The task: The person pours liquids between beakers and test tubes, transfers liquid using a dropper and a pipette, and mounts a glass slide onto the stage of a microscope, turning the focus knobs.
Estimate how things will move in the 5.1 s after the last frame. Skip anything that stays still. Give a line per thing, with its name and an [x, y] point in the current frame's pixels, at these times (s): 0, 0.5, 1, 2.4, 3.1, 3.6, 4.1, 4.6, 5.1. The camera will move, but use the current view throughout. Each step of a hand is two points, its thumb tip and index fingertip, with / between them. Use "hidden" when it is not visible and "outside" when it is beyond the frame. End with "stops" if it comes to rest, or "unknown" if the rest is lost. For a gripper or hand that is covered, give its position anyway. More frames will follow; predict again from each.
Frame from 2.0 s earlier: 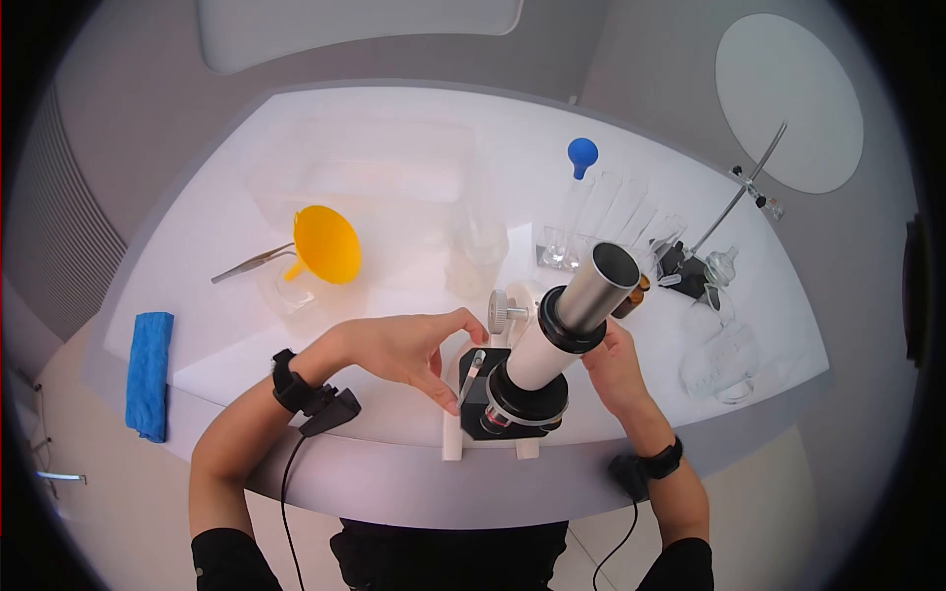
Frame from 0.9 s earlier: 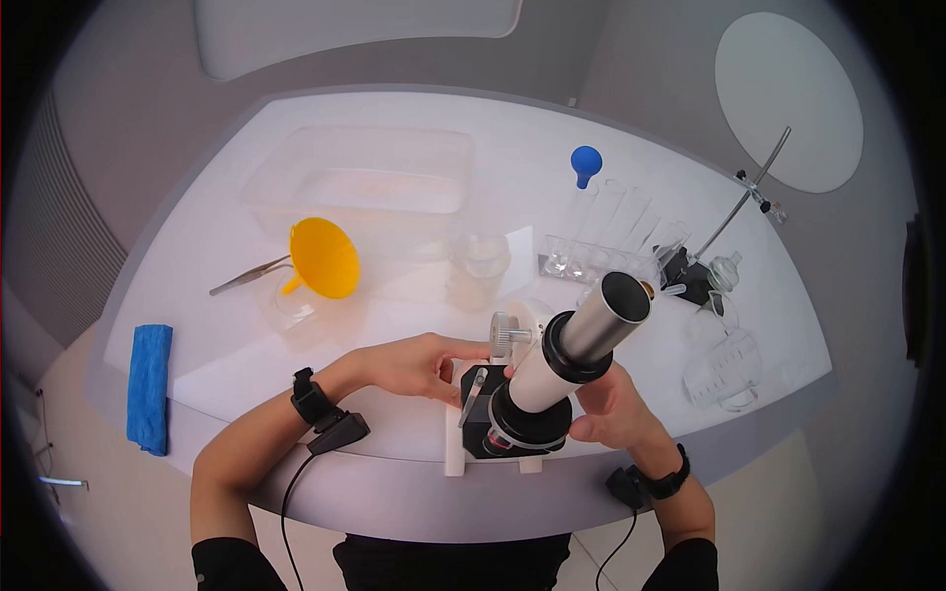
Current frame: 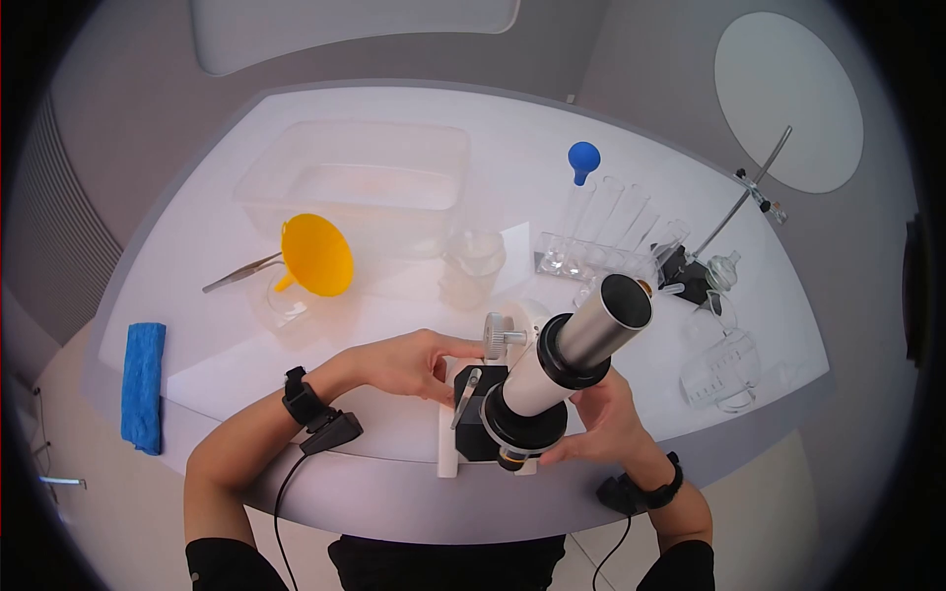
right hand: [528, 460]/[572, 399] [553, 433]/[588, 395] [560, 363]/[550, 329] [559, 377]/[555, 338] [557, 379]/[555, 338] [576, 401]/[551, 344] [561, 381]/[552, 340] [565, 438]/[524, 373] [564, 450]/[543, 389]

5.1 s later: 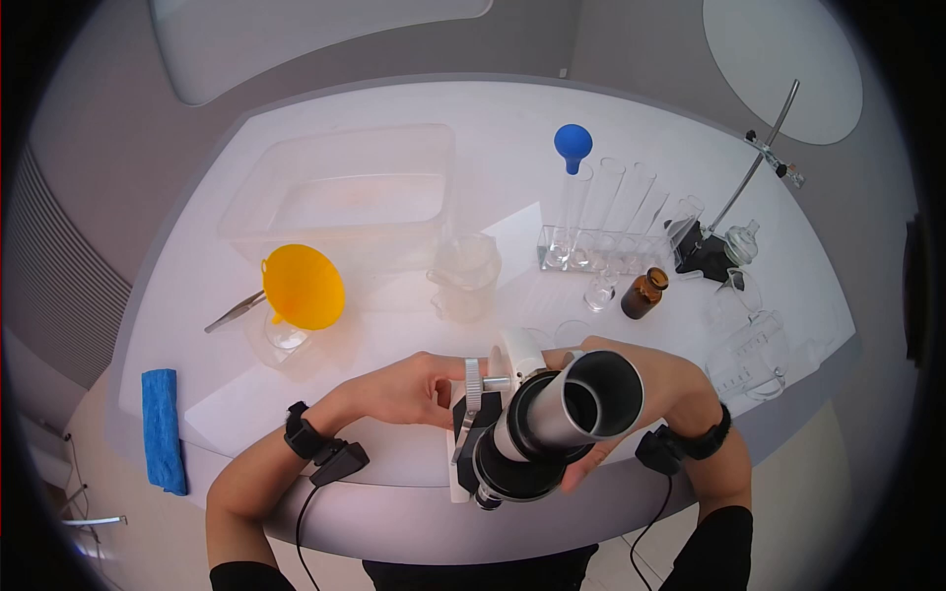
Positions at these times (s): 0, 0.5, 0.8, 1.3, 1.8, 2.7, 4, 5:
right hand: [571, 491]/[550, 417] [570, 483]/[551, 414] [565, 484]/[550, 412] [570, 410]/[552, 369] [570, 409]/[552, 368] [562, 490]/[552, 420] [563, 486]/[575, 426] [560, 468]/[543, 404]

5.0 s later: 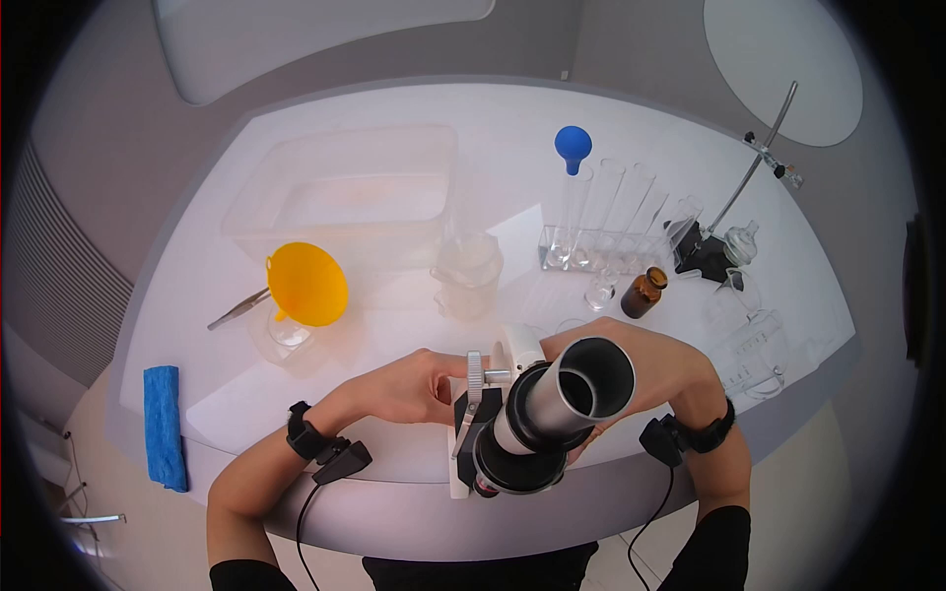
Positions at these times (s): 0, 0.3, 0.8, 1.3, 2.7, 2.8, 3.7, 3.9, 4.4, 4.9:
right hand: [566, 460]/[548, 398] [568, 472]/[544, 407] [570, 457]/[551, 394] [573, 401]/[555, 373] [580, 403]/[573, 367] [578, 409]/[581, 378] [581, 419]/[579, 381] [574, 405]/[586, 380] [577, 449]/[587, 406] [575, 450]/[592, 408]

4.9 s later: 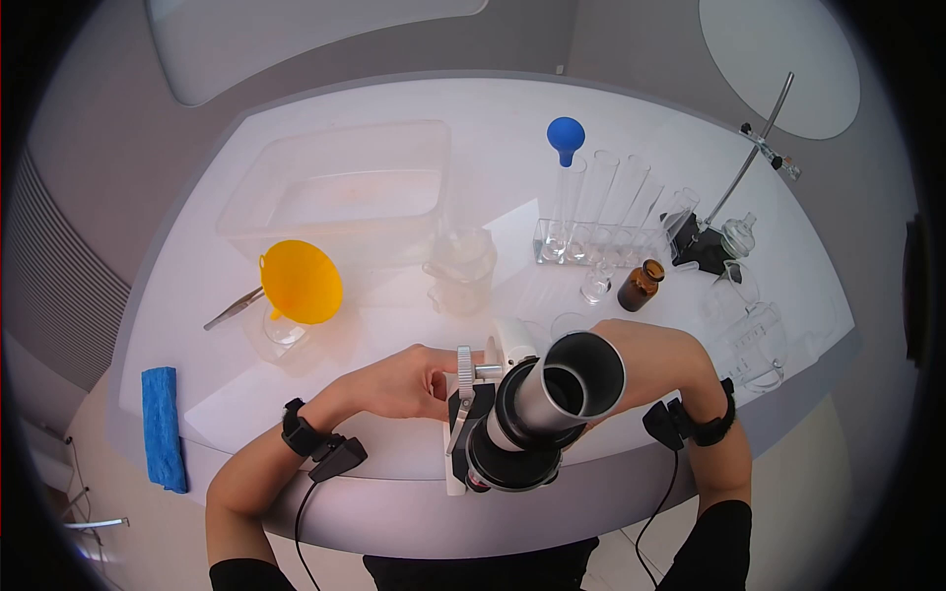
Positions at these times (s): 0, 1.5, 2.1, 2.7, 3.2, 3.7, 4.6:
white monocular microscope: [513, 417] [501, 395] [519, 399] [519, 407] [529, 401] stops
clear glass microscope slide: hidden hidden hidden [490, 455] [490, 455] [525, 467] [589, 523]
left hand: [462, 418]/[490, 383] [451, 411]/[486, 365] [468, 462]/[490, 344] [441, 441]/[488, 350] [443, 438]/[489, 339] [442, 435]/[493, 342] [445, 459]/[496, 339]
right hand: [570, 446]/[588, 402] [565, 463]/[583, 410] [555, 433]/[585, 400] [582, 427]/[581, 392] [571, 464]/[560, 420] [563, 466]/[590, 451] [623, 502]/[612, 480]

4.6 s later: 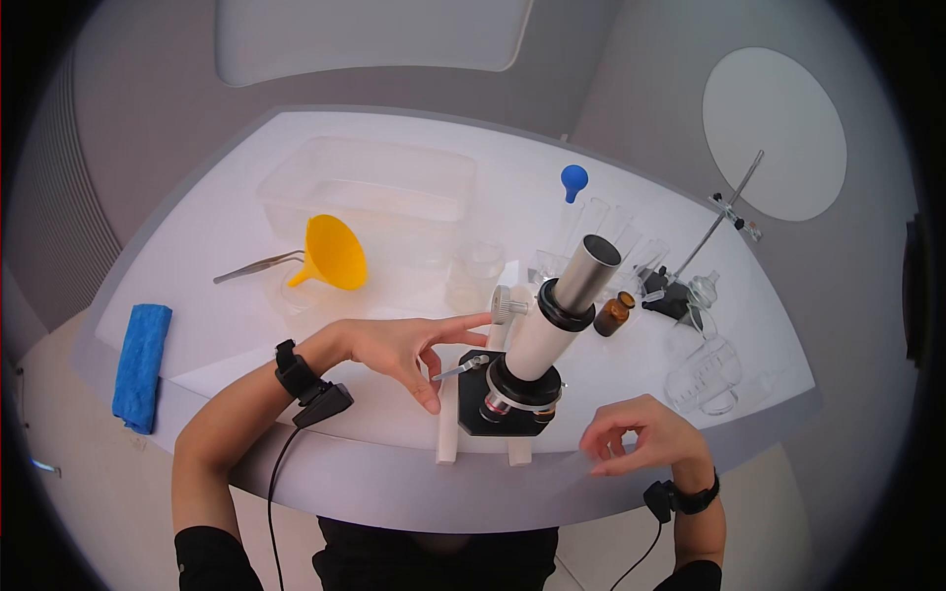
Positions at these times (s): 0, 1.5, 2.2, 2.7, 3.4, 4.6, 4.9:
white monocular microscope: [525, 359] [385, 336] [330, 300] [359, 290] stops
clear glass microscope slide: [571, 468] [560, 332] [566, 336] [570, 336] [566, 337] [554, 334] [551, 336]
left hand: [437, 411]/[493, 320] [389, 365]/[410, 339] [317, 342]/[327, 308] [330, 369]/[329, 349] [538, 351]/[538, 358] [528, 375]/[519, 378] [528, 374]/[521, 377]
right hand: [597, 472]/[587, 448] [566, 349]/[570, 336] [579, 332]/[574, 334] [585, 332]/[580, 340] [578, 334]/[578, 345] [572, 337]/[573, 343] [571, 339]/[573, 343]

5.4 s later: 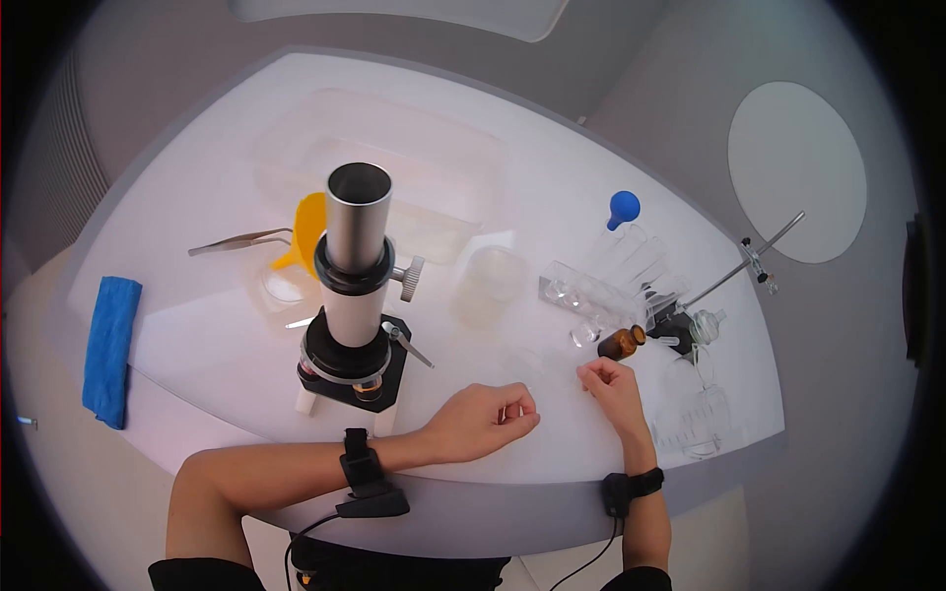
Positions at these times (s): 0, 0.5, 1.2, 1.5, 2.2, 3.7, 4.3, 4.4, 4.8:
clear glass microscope slide: [563, 371] [578, 360] [526, 267] [535, 261] [576, 302] [536, 378] [526, 382] stops
right hand: [581, 372]/[582, 378] [591, 370]/[590, 380] [543, 290]/[552, 297] [538, 296]/[548, 302] [589, 314]/[590, 326] [537, 397]/[546, 371] [537, 398]/[543, 376] [534, 401]/[541, 378] [529, 399]/[538, 377]

